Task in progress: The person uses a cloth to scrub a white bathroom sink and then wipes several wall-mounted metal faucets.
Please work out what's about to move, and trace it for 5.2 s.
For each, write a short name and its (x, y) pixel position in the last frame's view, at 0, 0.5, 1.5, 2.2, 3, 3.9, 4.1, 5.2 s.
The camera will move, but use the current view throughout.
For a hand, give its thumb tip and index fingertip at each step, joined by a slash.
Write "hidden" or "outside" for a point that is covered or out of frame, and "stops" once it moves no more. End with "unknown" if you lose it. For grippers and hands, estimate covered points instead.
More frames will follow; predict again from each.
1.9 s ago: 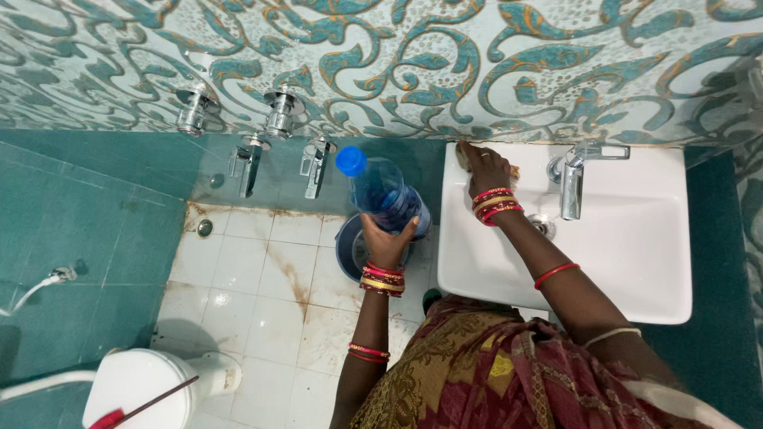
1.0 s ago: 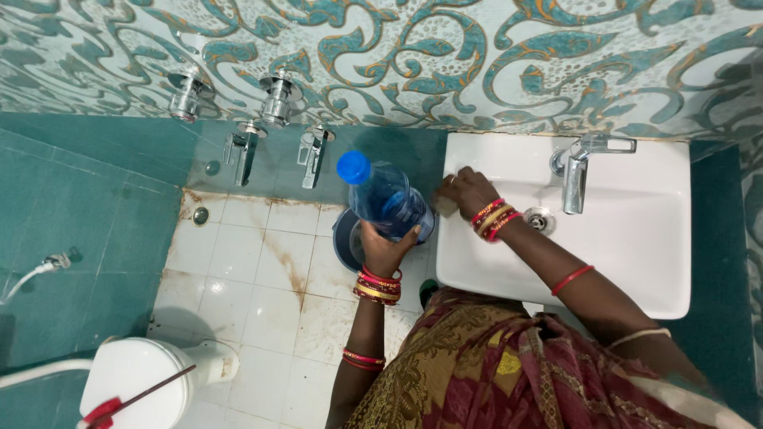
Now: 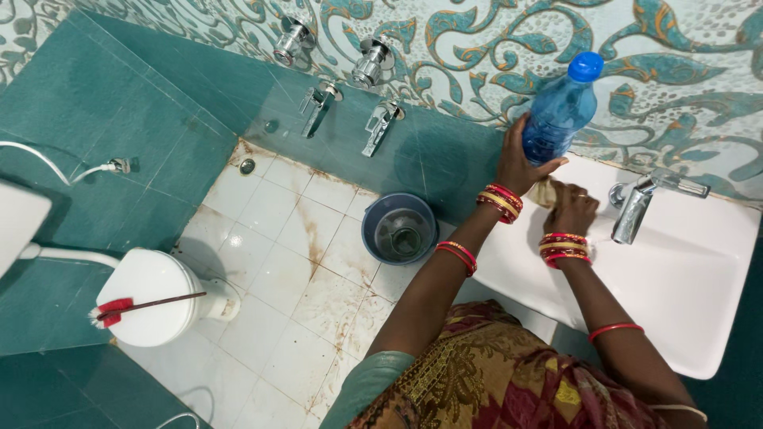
stained beige cloth: (545, 194) (581, 248) (582, 244) (569, 246) (588, 255) (585, 249) (573, 238) (609, 236)
left hand: (565, 162)/(526, 113) (508, 217)/(498, 182) (586, 217)/(590, 233) (578, 217)/(588, 211) (593, 236)/(602, 236) (585, 217)/(587, 226) (560, 194)/(566, 213) (594, 230)/(589, 215)
right hand: (557, 211)/(554, 182) (589, 253)/(589, 238) (676, 216)/(707, 195) (584, 238)/(563, 243) (614, 234)/(594, 228) (600, 232)/(582, 225) (563, 247)/(570, 228) (642, 216)/(620, 222)

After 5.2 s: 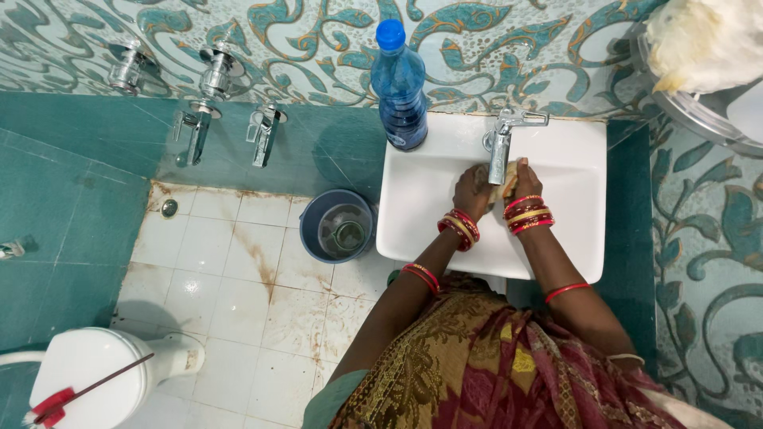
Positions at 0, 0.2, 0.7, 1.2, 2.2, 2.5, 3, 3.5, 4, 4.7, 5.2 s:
blue plastic bottle with blue cap: (399, 89) (399, 89) (399, 89) (399, 89) (378, 71) (335, 99) (279, 131) (280, 134) (303, 125) (359, 102) (365, 102)
stained beige cloth: (507, 184) (501, 194) (507, 207) (511, 186) (477, 30) (427, 34) (368, 22) (347, 99) (456, 51) (496, 129) (520, 112)
left hand: (493, 181)/(487, 170) (496, 195)/(488, 175) (498, 191)/(494, 198) (496, 171)/(500, 166) (418, 112)/(365, 80) (376, 134)/(340, 105) (326, 161)/(290, 134) (325, 162)/(297, 135) (342, 155)/(315, 124) (388, 137)/(355, 104) (387, 148)/(358, 112)
right hand: (525, 159)/(511, 168) (522, 163)/(510, 170) (519, 186)/(524, 171) (509, 193)/(524, 160) (459, 47)/(447, 17) (421, 45)/(398, 21) (380, 48)/(366, 40) (355, 113)/(348, 108) (475, 77)/(450, 54) (498, 138)/(493, 125) (524, 132)/(521, 115)

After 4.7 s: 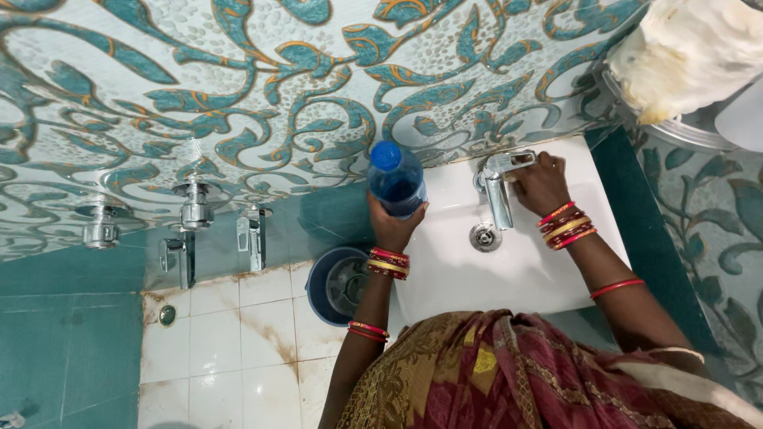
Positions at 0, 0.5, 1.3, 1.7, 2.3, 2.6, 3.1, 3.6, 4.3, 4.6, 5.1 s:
blue plastic bottle with blue cap: (396, 181) (400, 178) (442, 179) stops
stained beige cloth: (520, 170) (538, 149) (456, 279) (563, 222) (465, 296) (522, 244) (462, 302) (466, 274) (551, 251) (571, 256) (608, 267)
left hand: (426, 205)/(383, 179) (425, 216)/(384, 185) (437, 282)/(414, 247) (430, 291)/(412, 264) (426, 287)/(410, 269) (432, 289)/(420, 272) (428, 288)/(416, 271) (429, 290)/(415, 266) (456, 280)/(448, 257) (465, 281)/(456, 252) (476, 284)/(472, 275)
right hand: (524, 178)/(516, 167) (546, 167)/(540, 152) (464, 301)/(456, 283) (566, 247)/(564, 232) (487, 310)/(465, 303) (518, 264)/(510, 245) (486, 322)/(462, 304) (469, 297)/(470, 294) (542, 263)/(545, 251) (452, 290)/(455, 268) (584, 274)/(590, 265)

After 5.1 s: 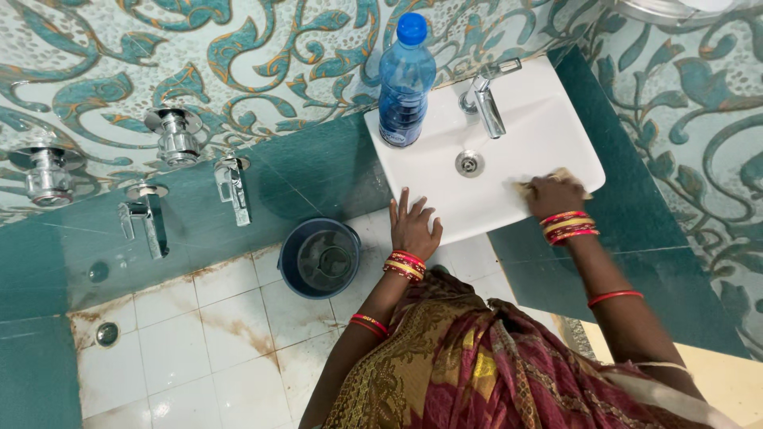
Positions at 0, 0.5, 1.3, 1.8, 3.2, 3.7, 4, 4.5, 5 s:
stained beige cloth: (548, 185) (589, 170) (543, 91) (598, 189) (386, 238) (374, 246) (401, 241) (375, 154) (358, 142)
left hand: (437, 219)/(431, 213) (429, 219)/(427, 214) (411, 228)/(415, 221) (428, 221)/(428, 207) (402, 254)/(376, 233) (385, 263)/(379, 254) (410, 251)/(402, 229) (369, 156)/(363, 147) (364, 132)/(368, 132)
right hand: (530, 195)/(533, 187) (577, 187)/(586, 174) (541, 94)/(548, 99) (586, 177)/(574, 184) (403, 273)/(389, 233) (459, 240)/(454, 237) (457, 245)/(450, 241) (456, 246)/(450, 241) (446, 246)/(442, 242)

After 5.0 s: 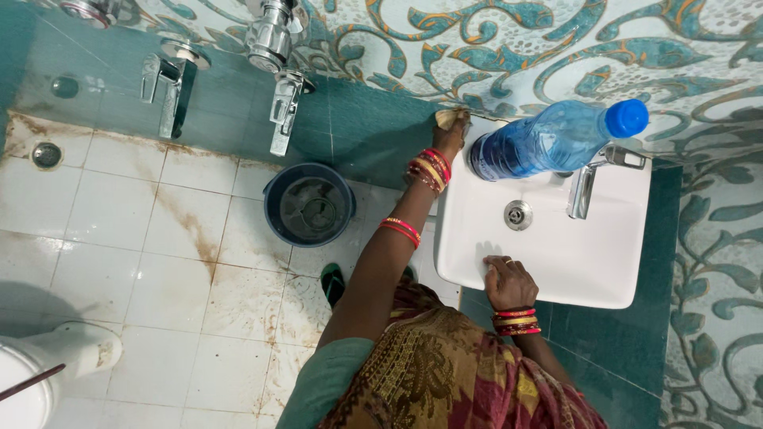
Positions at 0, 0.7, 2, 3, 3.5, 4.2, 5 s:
blue plastic bottle with blue cap: (551, 142) (532, 163) (676, 124) (670, 188) (667, 167) (550, 102) (559, 69)
stained beige cloth: (451, 119) (431, 158) (426, 169) (424, 172) (434, 146) (425, 170) (420, 142)
left hand: (464, 113)/(464, 114) (439, 160)/(426, 150) (436, 178)/(426, 168) (435, 177)/(421, 171) (447, 152)/(429, 143) (423, 184)/(415, 145) (422, 145)/(407, 121)
right hand: (494, 267)/(488, 260) (498, 177)/(534, 159) (619, 144)/(668, 139) (611, 179)/(660, 202) (603, 169)/(656, 187) (494, 128)/(547, 118) (464, 153)/(505, 143)

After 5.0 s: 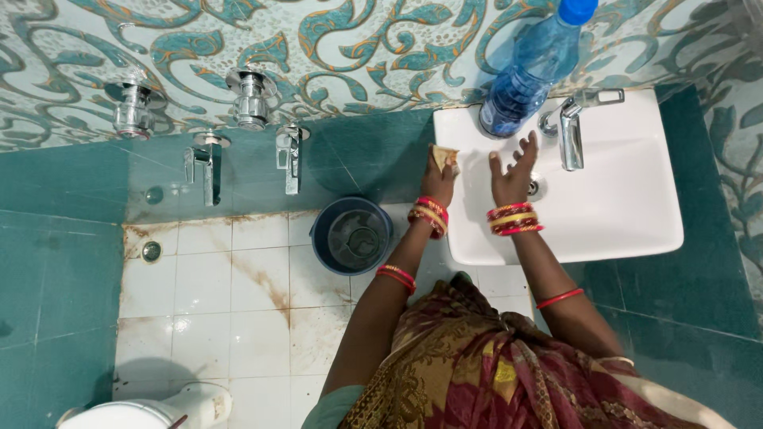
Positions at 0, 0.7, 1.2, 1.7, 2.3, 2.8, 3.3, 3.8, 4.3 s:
stained beige cloth: (445, 158) (566, 249) (532, 218) (636, 178) (556, 190) (518, 174) (649, 160) (629, 84) (659, 94)
left hand: (447, 161)/(428, 143) (541, 274)/(540, 227) (516, 204)/(510, 181) (515, 208)/(509, 189) (506, 203)/(498, 174) (510, 201)/(499, 170) (526, 215)/(510, 195) (524, 214)/(511, 199) (518, 214)/(505, 203)
right hand: (489, 158)/(530, 136) (587, 237)/(577, 223) (504, 243)/(507, 232) (593, 194)/(619, 174) (588, 216)/(586, 208) (498, 203)/(488, 189) (665, 188)/(671, 180) (600, 120)/(601, 88) (671, 132)/(651, 113)

